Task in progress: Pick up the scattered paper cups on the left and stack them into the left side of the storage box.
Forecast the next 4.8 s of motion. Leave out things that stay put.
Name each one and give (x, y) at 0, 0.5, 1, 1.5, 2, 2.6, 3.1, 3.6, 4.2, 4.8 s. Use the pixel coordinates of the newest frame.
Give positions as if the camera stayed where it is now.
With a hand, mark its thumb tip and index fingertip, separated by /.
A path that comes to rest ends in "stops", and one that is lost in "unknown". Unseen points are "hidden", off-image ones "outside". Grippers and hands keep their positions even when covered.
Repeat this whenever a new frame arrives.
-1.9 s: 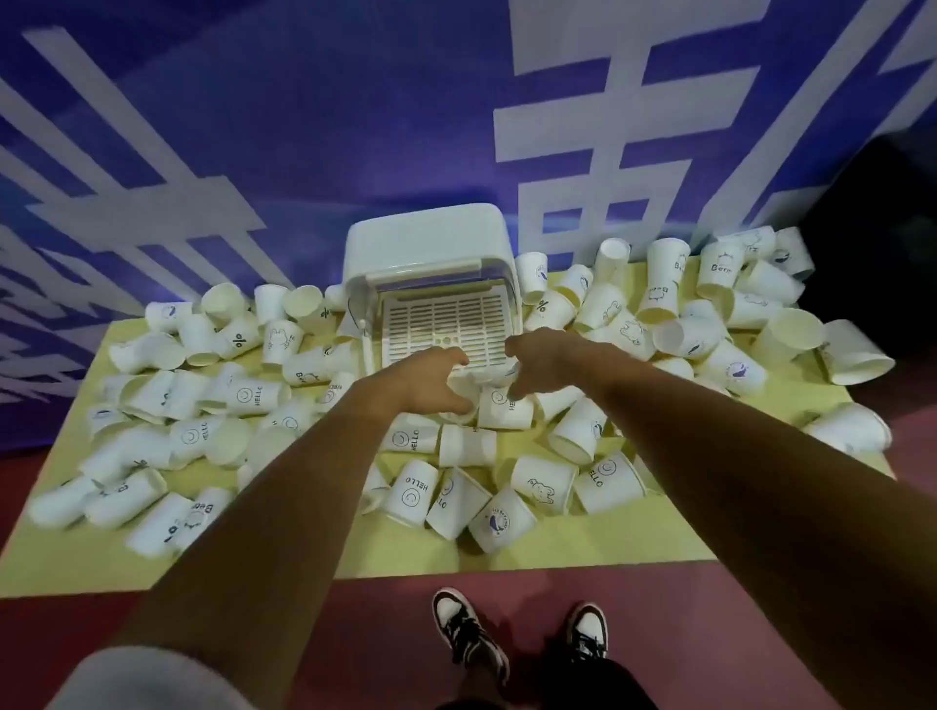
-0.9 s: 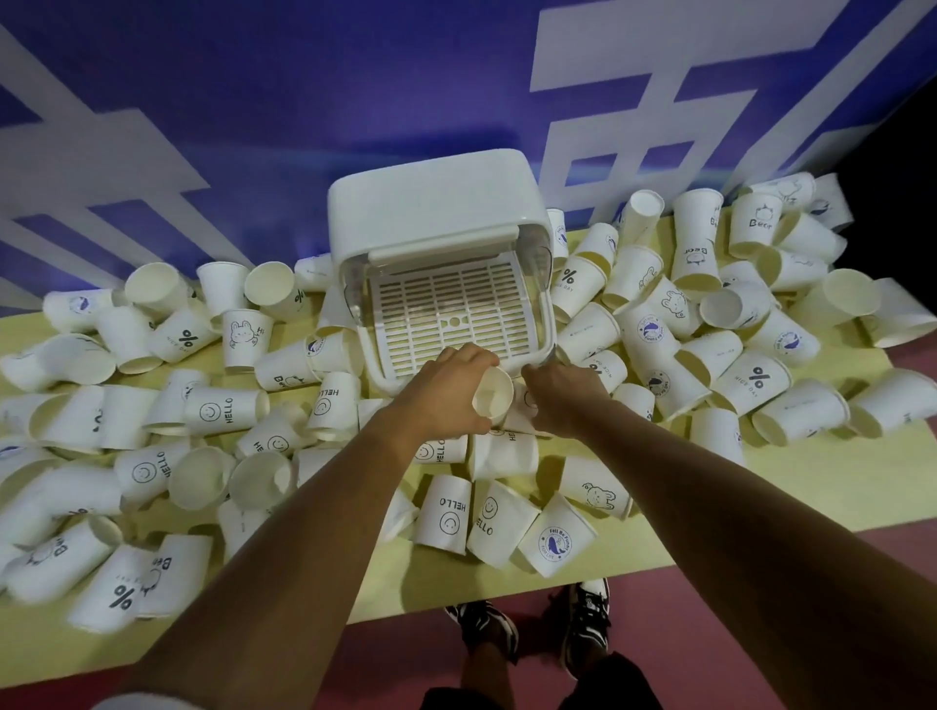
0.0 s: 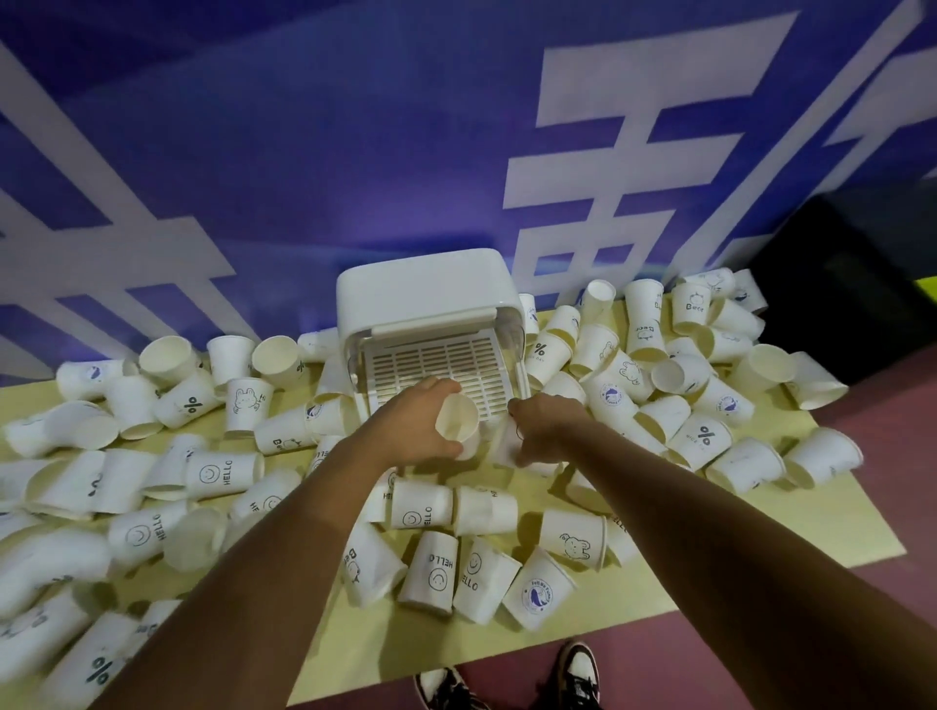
white paper cup: (455, 420) (396, 396) (399, 394) (397, 402) (381, 418) (381, 418) hidden hidden hidden hidden
white paper cup with smiley print: (508, 441) (464, 385) (446, 377) (440, 381) (405, 384) (387, 397) (371, 399) hidden hidden hidden
white paper cup with HELLO smiley: (1, 523) (1, 523) (1, 523) (1, 523) (1, 523) (1, 523) (1, 523) (1, 523) (1, 523) (38, 474)
white paper cup: (83, 425) (83, 425) (83, 425) (83, 425) (83, 425) (83, 425) (83, 425) (83, 425) (83, 425) (61, 423)
left hand: (463, 449)/(461, 382) (407, 426)/(395, 366) (410, 419)/(385, 379) (404, 427)/(380, 378) (377, 446)/(356, 405) (350, 474)/(329, 439) (323, 455)/(294, 413) (162, 505)/(124, 459) (23, 512)/(5, 481) (33, 479)/outside
right hand: (514, 457)/(516, 416) (471, 407)/(468, 353) (456, 398)/(454, 354) (445, 409)/(448, 361) (409, 414)/(409, 361) (391, 424)/(398, 372) (362, 418)/(348, 372) (224, 445)/(209, 395) (83, 460)/(85, 420) (39, 433)/(59, 393)

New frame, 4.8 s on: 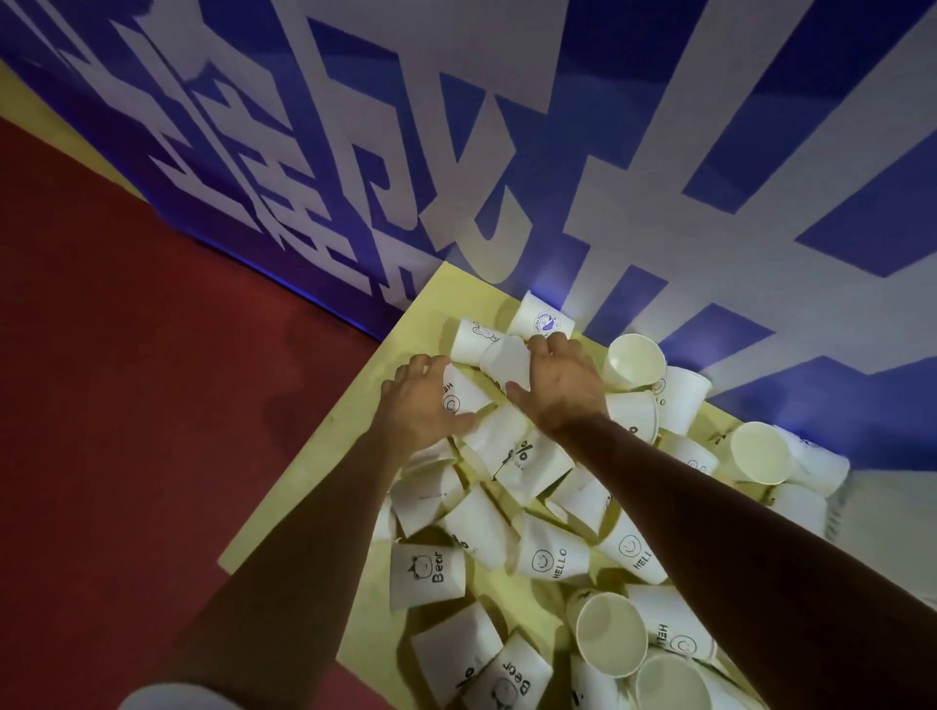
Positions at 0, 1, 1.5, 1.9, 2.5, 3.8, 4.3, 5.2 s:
white paper cup with HELLO smiley: (461, 394) (530, 417) (768, 560) (900, 653) (848, 644) outside outside outside
white paper cup: (507, 362) (626, 409) (866, 574) outside outside hidden hidden hidden
left hand: (475, 415)/(446, 356) (553, 443)/(519, 366) (788, 546)/(782, 535) outside outside/(874, 640) outside/(886, 653) (869, 704)/(836, 626) (539, 605)/(512, 552)
right hand: (508, 379)/(535, 341) (629, 452)/(668, 393) (871, 653)/(924, 579) outside outside outside outside (617, 601)/(615, 521)

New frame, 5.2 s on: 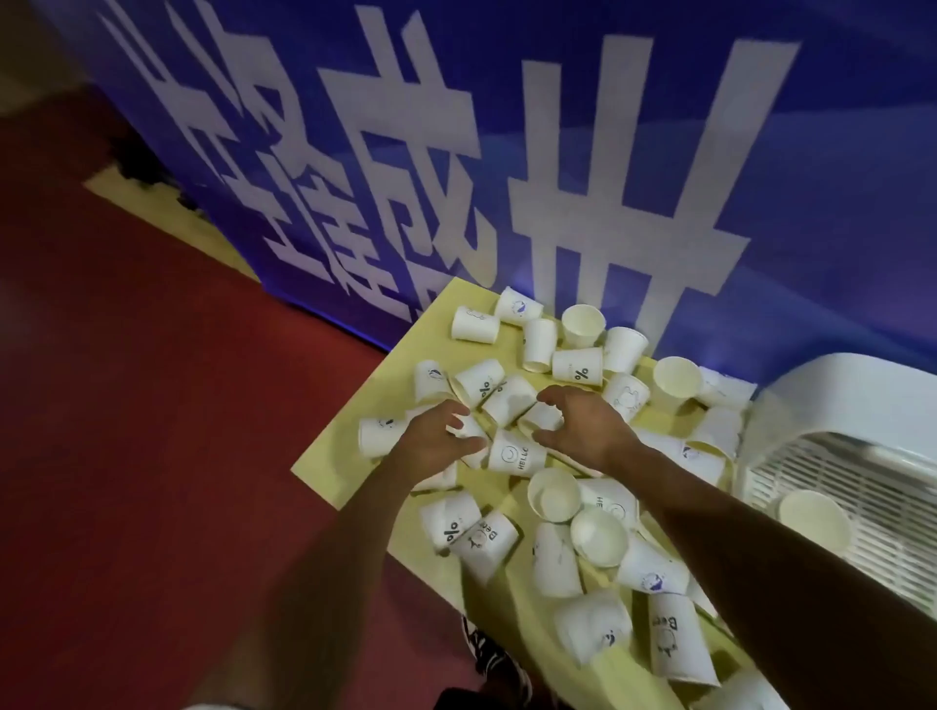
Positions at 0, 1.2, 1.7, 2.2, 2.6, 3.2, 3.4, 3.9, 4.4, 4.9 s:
white paper cup with blue whale logo: (381, 436) (385, 420) (382, 399) (449, 368) (568, 395) (699, 468) (698, 480) (715, 483) (752, 487) (835, 513)
white paper cup with percent sign: (479, 382) (465, 385) (460, 373) (523, 357) (644, 402) (854, 500) (843, 510) (840, 529) hidden hidden
left hand: (486, 442)/(473, 417) (393, 428)/(380, 411) (388, 398)/(374, 388) (455, 370)/(441, 353) (584, 400)/(567, 371) (735, 483)/(706, 435) (734, 494)/(708, 441) (761, 490)/(717, 452) (788, 483)/(749, 467) (793, 486)/(768, 477)
right hand: (534, 434)/(539, 393) (481, 390)/(460, 364) (462, 390)/(465, 352) (516, 378)/(538, 339) (639, 424)/(674, 380) (835, 528)/(890, 490) (824, 535)/(875, 500) (818, 547)/(855, 505) (780, 548)/(822, 499) (847, 545)/(905, 507)

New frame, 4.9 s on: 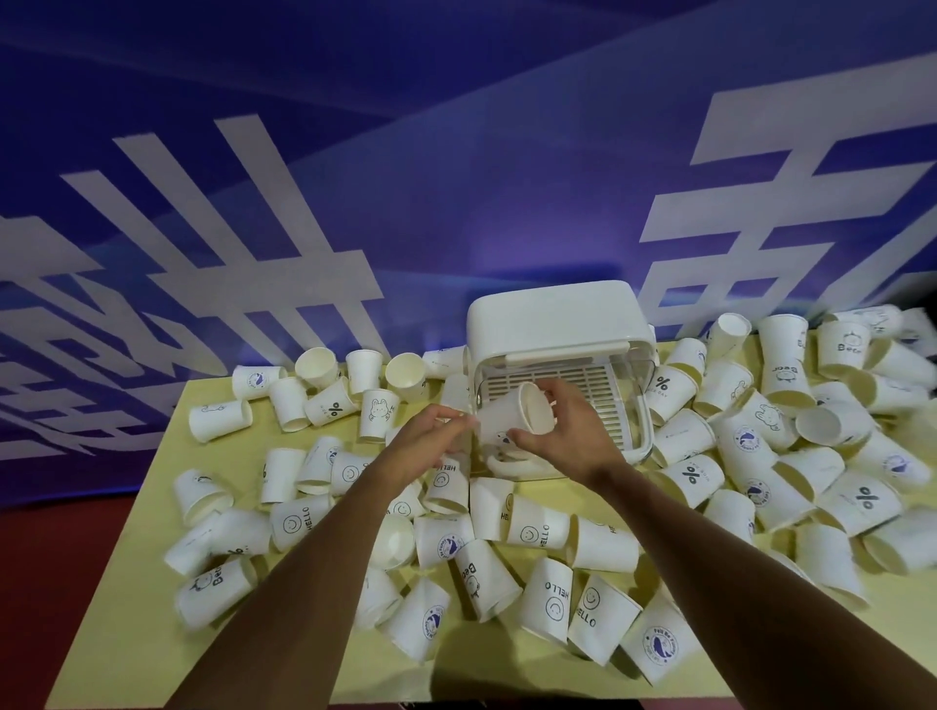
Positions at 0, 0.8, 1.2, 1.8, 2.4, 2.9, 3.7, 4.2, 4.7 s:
white paper cup with blue whale logo: (193, 546) (193, 546) (193, 546) (193, 546) (193, 545) (166, 537) (329, 433) (448, 431) (456, 434)
white paper cup with blue whale logo: (201, 496) (201, 496) (201, 496) (201, 496) (198, 495) (199, 456) (402, 406) (542, 412) (515, 420)
left hand: (470, 414)/(464, 416) (426, 437)/(420, 432) (317, 492)/(313, 492) (181, 544)/(170, 531) (196, 564)/(184, 540) (155, 536)/(145, 523) (324, 431)/(301, 406) (468, 442)/(431, 400) (469, 441)/(444, 412)
right hand: (509, 435)/(533, 388) (499, 439)/(499, 397) (389, 479)/(386, 432) (228, 515)/(236, 478) (165, 516)/(201, 478) (178, 481)/(194, 440) (384, 429)/(406, 384) (538, 441)/(556, 381) (502, 440)/(510, 386)

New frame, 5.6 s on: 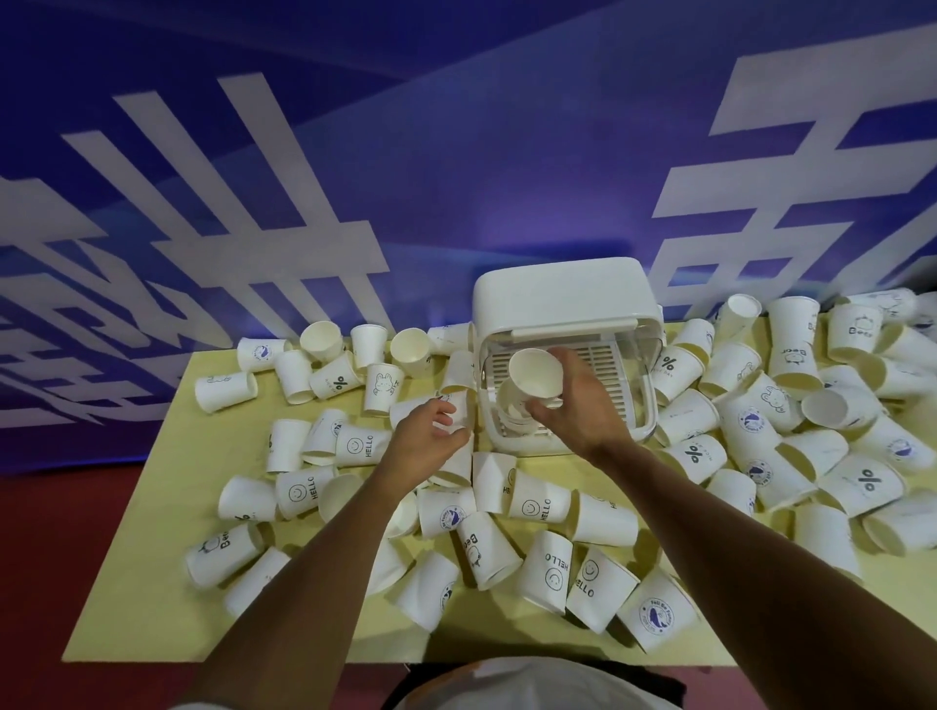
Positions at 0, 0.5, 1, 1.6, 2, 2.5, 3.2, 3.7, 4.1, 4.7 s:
white paper cup with percent sign: (256, 583) (256, 583) (256, 583) (256, 583) (263, 582) (254, 585) (320, 470) (443, 417) (457, 419) (476, 390)
white paper cup with Bear print: (224, 555) (224, 555) (224, 555) (224, 555) (223, 552) (230, 555) (333, 399) (503, 370) (514, 384) hidden
left hand: (468, 429)/(456, 411) (450, 437)/(440, 419) (411, 449)/(400, 431) (248, 582)/(236, 568) (259, 599)/(242, 577) (249, 604)/(237, 583) (326, 479)/(303, 448) (444, 426)/(422, 389) (460, 429)/(439, 384) (485, 398)/(464, 359)
right hand: (526, 402)/(545, 357) (515, 413)/(540, 354) (451, 418)/(457, 368) (276, 505)/(271, 462) (207, 555)/(196, 519) (218, 565)/(204, 534) (316, 422)/(330, 376) (492, 398)/(511, 350) (511, 409)/(532, 358) (465, 423)/(477, 378)

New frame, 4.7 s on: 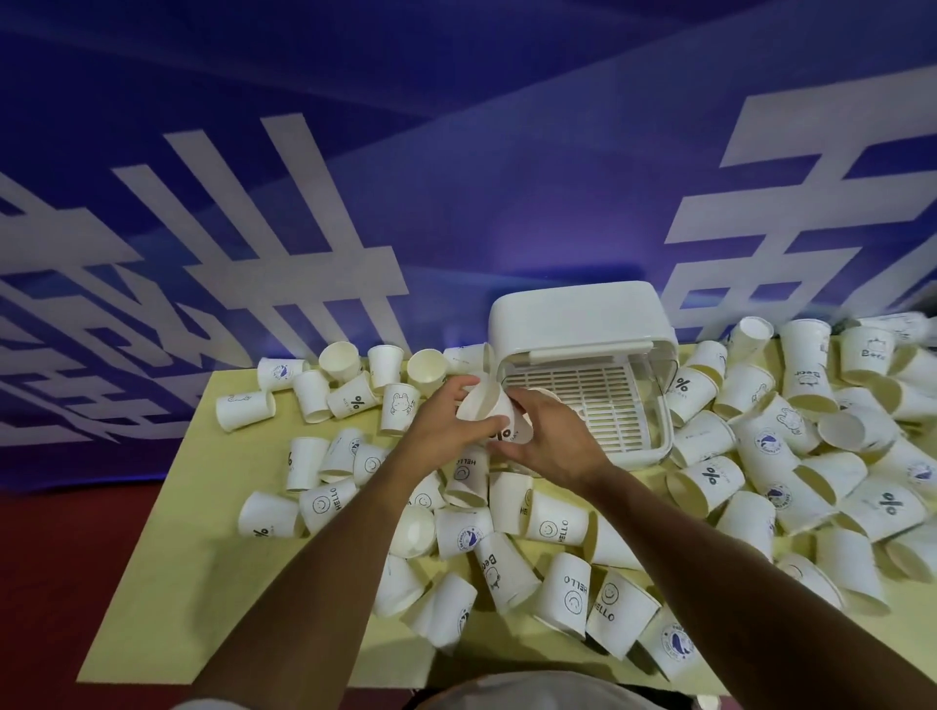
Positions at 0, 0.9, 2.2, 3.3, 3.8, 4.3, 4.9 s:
white paper cup with percent sign: (495, 410) (536, 407) (535, 418) stops
white paper cup with percent sign: (268, 515) (268, 515) (268, 515) (265, 503) (253, 496) (325, 434) (472, 430)
white paper cup with percent sign: (306, 463) (306, 463) (306, 463) (298, 466) (285, 458) (374, 397) (540, 385)
left hand: (505, 418)/(483, 379) (472, 461)/(463, 439) (391, 481)/(379, 464) (266, 491)/(231, 495) (253, 487)/(221, 483) (327, 437)/(295, 414) (492, 445)/(453, 402)
right hand: (485, 443)/(497, 398) (525, 433)/(557, 381) (422, 450)/(422, 417) (275, 470)/(299, 441) (268, 469)/(281, 429) (357, 408)/(371, 367) (531, 409)/(554, 367)

